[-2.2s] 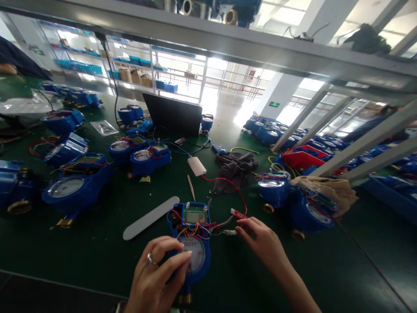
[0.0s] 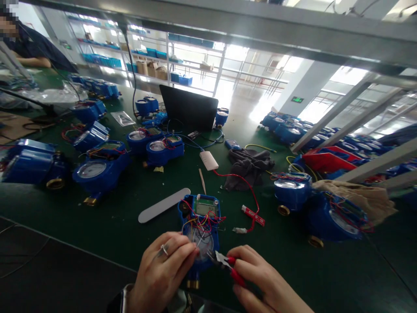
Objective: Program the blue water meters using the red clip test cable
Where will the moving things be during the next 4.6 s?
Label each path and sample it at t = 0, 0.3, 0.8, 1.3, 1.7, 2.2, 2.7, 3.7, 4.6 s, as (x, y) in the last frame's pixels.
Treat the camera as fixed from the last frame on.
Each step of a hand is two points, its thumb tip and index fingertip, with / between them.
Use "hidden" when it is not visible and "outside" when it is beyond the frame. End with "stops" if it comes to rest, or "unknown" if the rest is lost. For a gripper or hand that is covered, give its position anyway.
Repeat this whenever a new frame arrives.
red-handled wire cutters: (230, 265) (223, 264) (224, 266) (239, 246) stops
red clip test cable: (249, 185) (249, 185) (249, 185) (249, 185) (250, 185) (252, 171) (233, 162) (231, 154) (224, 155)
left hand: (195, 249)/(197, 249) (193, 251)/(198, 250) (194, 252)/(199, 253) (177, 234)/(182, 242) (175, 216)/(179, 207) (191, 213)/(188, 194) (204, 215)/(200, 196) (201, 216)/(198, 199) (202, 216)/(199, 199)
right hand: (236, 287)/(230, 290) (226, 283)/(222, 288) (229, 278)/(240, 290) (246, 255)/(239, 249) (248, 231)/(240, 227) (252, 206)/(245, 201) (229, 212)/(223, 210) stops

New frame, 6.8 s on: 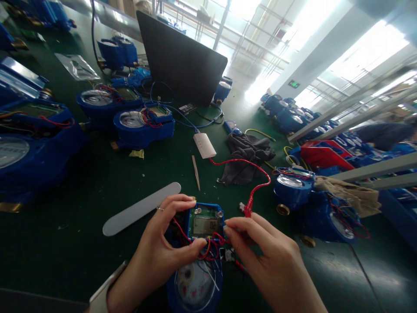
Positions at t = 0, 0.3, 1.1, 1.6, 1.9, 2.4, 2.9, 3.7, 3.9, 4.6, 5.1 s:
left hand: (199, 235)/(197, 209) (199, 234)/(197, 209) (193, 244)/(191, 216) (192, 247)/(191, 219) stops
right hand: (232, 230)/(224, 231) (231, 228)/(223, 231) (230, 238)/(223, 228) (239, 242)/(231, 236) (235, 247)/(229, 235) (233, 249)/(226, 237) (233, 248)/(225, 237) (227, 246)/(219, 241) (227, 245)/(220, 242) (229, 244)/(223, 237) (231, 244)/(223, 238)

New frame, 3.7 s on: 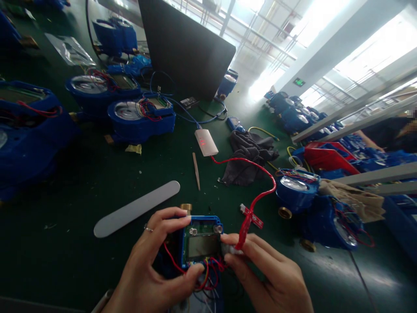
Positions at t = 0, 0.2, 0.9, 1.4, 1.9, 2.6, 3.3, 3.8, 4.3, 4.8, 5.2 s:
red clip test cable: (263, 170) (264, 170) (266, 176) (267, 177) (272, 189) (306, 225) (287, 200) (274, 185) (271, 181) stops
left hand: (191, 255)/(192, 224) (192, 255)/(193, 224) (191, 254)/(191, 223) (192, 255)/(190, 225) (193, 255)/(190, 222) (233, 309)/outside (139, 247)/(142, 262) (183, 247)/(183, 207) (188, 251)/(193, 215) (189, 253)/(195, 218) (191, 254)/(191, 219)
right hand: (229, 254)/(221, 250) (229, 253)/(222, 251) (232, 253)/(225, 246) (234, 252)/(225, 246) (253, 251)/(245, 239) outside (268, 261)/(259, 251) (240, 254)/(234, 249) (236, 254)/(230, 248) (235, 252)/(227, 248) (233, 251)/(225, 248)

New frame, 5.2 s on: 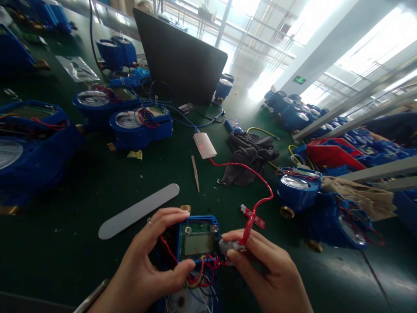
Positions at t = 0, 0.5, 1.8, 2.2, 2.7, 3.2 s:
red clip test cable: (262, 179) (261, 179) (262, 180) (263, 180) (266, 180) (274, 183)

